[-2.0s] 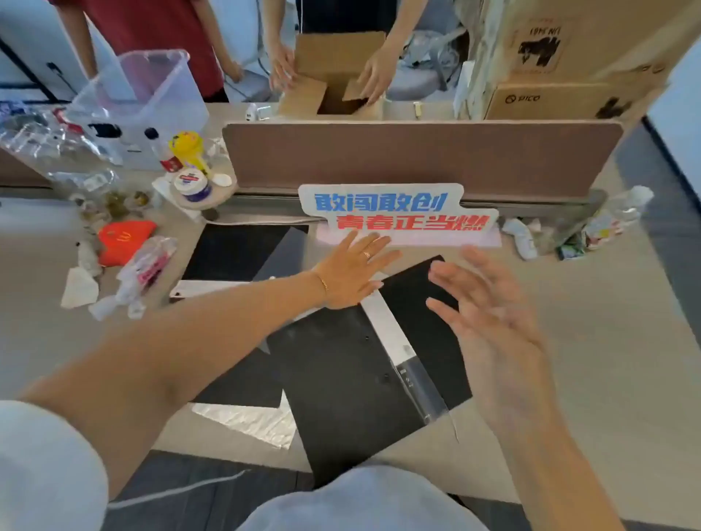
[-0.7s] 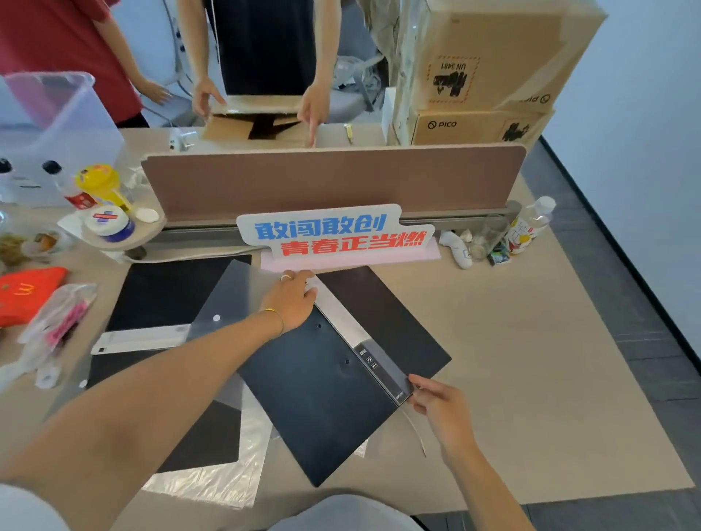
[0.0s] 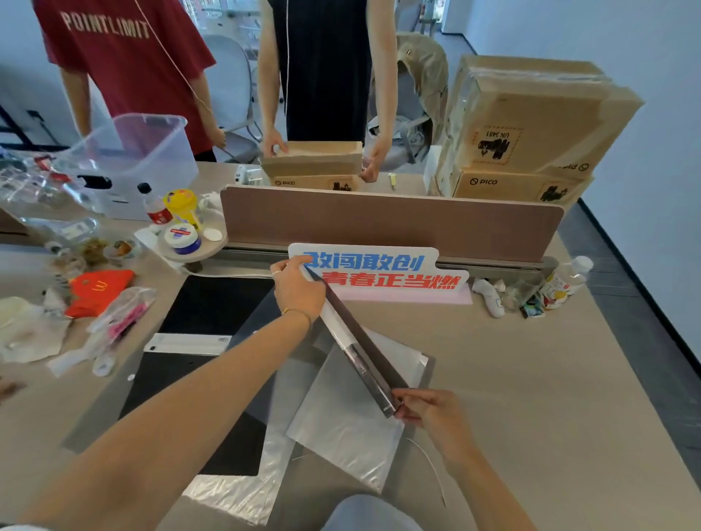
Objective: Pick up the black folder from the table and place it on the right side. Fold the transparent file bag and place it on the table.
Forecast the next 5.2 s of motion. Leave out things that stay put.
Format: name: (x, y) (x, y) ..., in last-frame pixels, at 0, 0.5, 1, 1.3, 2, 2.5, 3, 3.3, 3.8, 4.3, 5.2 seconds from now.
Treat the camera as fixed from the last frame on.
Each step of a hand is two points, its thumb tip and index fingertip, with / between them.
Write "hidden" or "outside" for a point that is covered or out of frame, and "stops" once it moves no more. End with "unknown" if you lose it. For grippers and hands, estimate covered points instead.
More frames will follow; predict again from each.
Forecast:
black folder: (354, 339) (348, 342) (370, 347) (428, 345) (508, 392) stops
transparent file bag: (345, 407) (345, 407) (345, 407) (345, 407) (345, 407) (345, 407) (345, 407) (345, 407) (345, 407) (253, 327) (263, 315)
left hand: (323, 282)/(312, 260) (296, 284)/(293, 259) (306, 281)/(299, 257) (379, 321)/(371, 291) (467, 376)/(468, 360) (473, 382)/(474, 370) (439, 351)/(439, 343) (376, 358)/(375, 334) (267, 366)/(266, 348) (244, 350)/(240, 332) (302, 349)/(311, 343)
right hand: (408, 402)/(394, 395) (410, 367)/(404, 357) (428, 336)/(413, 341) (485, 347)/(470, 357) (538, 399)/(554, 379) (528, 406)/(545, 389) (489, 389)/(502, 362) (451, 374)/(454, 347) (360, 389)/(360, 363) (342, 415)/(333, 388) (344, 350)/(334, 361)

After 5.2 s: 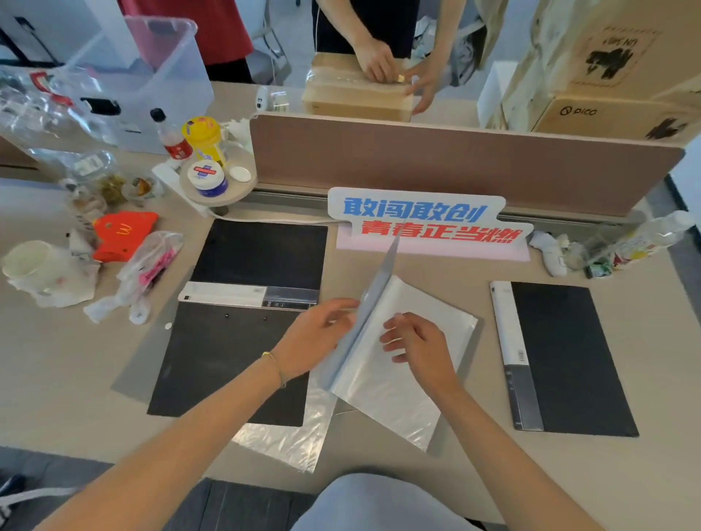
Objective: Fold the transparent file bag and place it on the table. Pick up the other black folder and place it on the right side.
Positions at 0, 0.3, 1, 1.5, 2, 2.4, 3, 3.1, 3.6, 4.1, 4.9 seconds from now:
transparent file bag: (394, 350) (419, 343) (409, 359) (411, 356) (446, 337) (513, 327) (553, 354) (553, 355) (549, 358) (547, 357) (551, 333)
left hand: (353, 316)/(361, 308) (426, 353)/(421, 338) (378, 353)/(372, 326) (387, 329)/(381, 323) (410, 307)/(411, 298) (456, 299)/(458, 290) (512, 350)/(506, 354) (509, 353)/(505, 355) (509, 345)/(511, 339) (506, 348)/(505, 351) (475, 317)/(472, 299)
right hand: (399, 317)/(386, 328) (432, 329)/(429, 352) (462, 393)/(454, 366) (458, 395)/(453, 366) (501, 361)/(493, 357) (580, 333)/(608, 309) (612, 349)/(626, 332) (610, 352)/(627, 332) (604, 355)/(616, 333) (605, 362)/(612, 339) (553, 335)/(546, 304)

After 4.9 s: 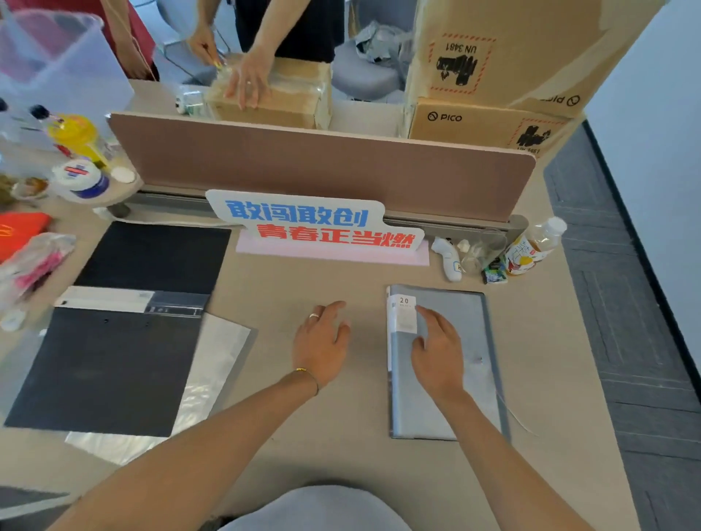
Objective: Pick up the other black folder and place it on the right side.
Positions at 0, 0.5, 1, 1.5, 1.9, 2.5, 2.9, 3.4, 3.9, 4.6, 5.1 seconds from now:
black folder: (129, 315) (129, 315) (129, 315) (148, 318) (145, 313) (146, 325) (156, 323) (123, 326) (129, 300) (223, 310) (335, 318)
left hand: (341, 324)/(344, 305) (200, 336)/(208, 321) (87, 319)/(95, 307) (68, 309)/(65, 301) (61, 302)/(60, 293) (34, 299)/(27, 282) (26, 293)/(16, 276) (137, 280)/(60, 288) (103, 314)/(38, 300) (132, 322)/(99, 291) (261, 311)/(258, 289)
right hand: (423, 342)/(419, 310) (289, 343)/(281, 308) (211, 326)/(208, 298) (195, 324)/(199, 299) (192, 317)/(196, 295) (195, 298)/(199, 271) (211, 276)/(209, 266) (194, 290)/(179, 284) (196, 284)/(184, 293) (254, 297)/(263, 271) (373, 318)/(381, 287)

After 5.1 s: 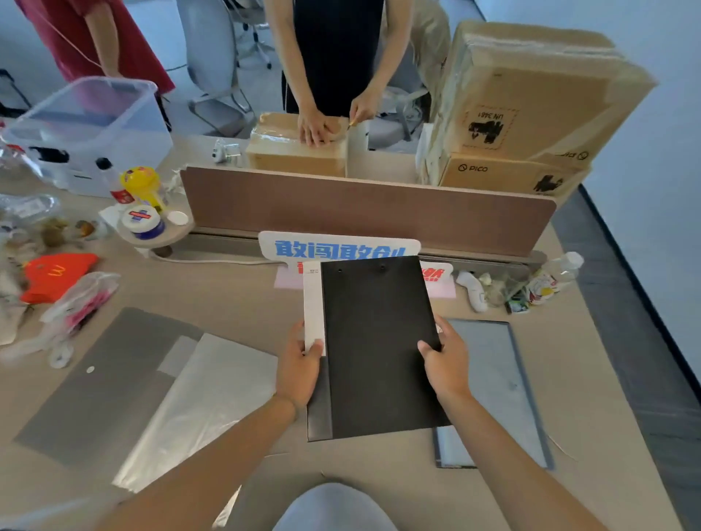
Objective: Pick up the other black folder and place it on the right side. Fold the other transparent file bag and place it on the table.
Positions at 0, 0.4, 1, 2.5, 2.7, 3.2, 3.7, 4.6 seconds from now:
black folder: (375, 348) (450, 380) (472, 393) (477, 373) stops
transparent file bag: (175, 405) (175, 405) (175, 405) (175, 405) (175, 405) (175, 405) (145, 398) (179, 364)
left hand: (318, 341)/(313, 321) (402, 358)/(404, 341) (434, 373)/(434, 358) (301, 371)/(290, 347) (242, 382)/(228, 363) (122, 422)/(107, 408) (134, 422)/(123, 416) (132, 396)/(116, 395)
right hand: (420, 345)/(425, 316) (507, 383)/(501, 355) (532, 395)/(521, 376) (364, 365)/(359, 335) (311, 376)/(306, 346) (201, 402)/(198, 374) (199, 406)/(203, 380) (214, 414)/(216, 385)

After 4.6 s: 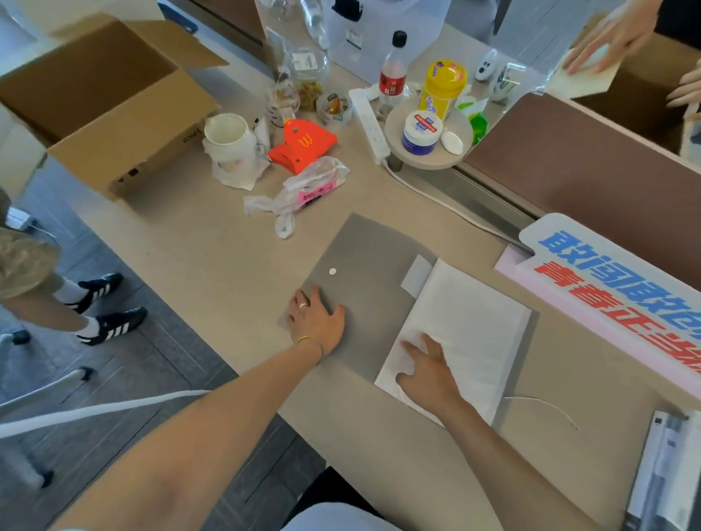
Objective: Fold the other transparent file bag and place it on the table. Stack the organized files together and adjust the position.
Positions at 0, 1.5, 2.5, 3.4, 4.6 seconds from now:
transparent file bag: (422, 323) (474, 361) (458, 356) (505, 377) (655, 519)
left hand: (336, 306)/(317, 291) (499, 348)/(503, 332) (449, 343)/(438, 316) (516, 352)/(527, 349) (687, 509)/(691, 495)
right hand: (402, 373)/(406, 340) (515, 329)/(523, 300) (524, 400)/(523, 361) (610, 423)/(597, 416) outside

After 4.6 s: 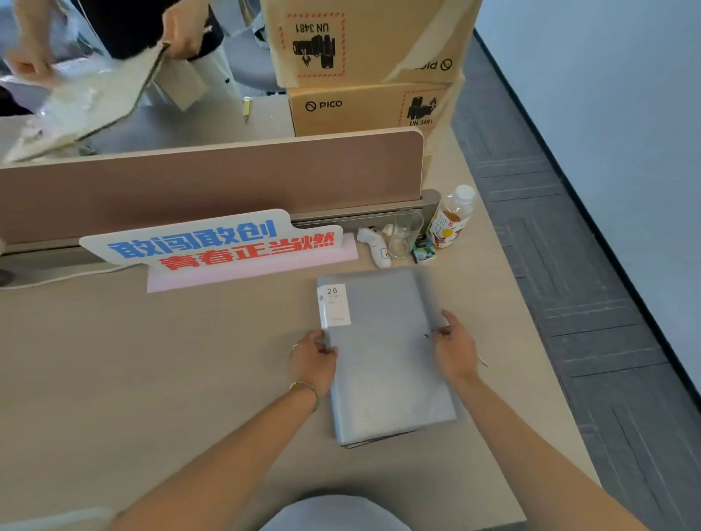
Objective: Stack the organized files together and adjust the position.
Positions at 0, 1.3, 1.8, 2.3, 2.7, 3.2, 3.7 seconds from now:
black folder: hidden (394, 249) (343, 280) (271, 239) (247, 259) (230, 260) hidden
black folder: hidden hidden (348, 300) (342, 323) (307, 380) (286, 374) (285, 365)
transparent file bag: (386, 354) (368, 340) (341, 332) (279, 338) (240, 351) (223, 343) (227, 332)
left hand: (335, 351)/(332, 340) (329, 340)/(316, 302) (287, 348)/(296, 329) (222, 334)/(234, 321) (193, 333)/(202, 316) (178, 322)/(181, 320) (176, 315)/(182, 313)
right hand: (440, 335)/(442, 312) (438, 312)/(429, 319) (411, 307)/(398, 293) (355, 276)/(330, 289) (292, 304)/(285, 303) (269, 305)/(270, 299) (280, 289)/(284, 294)

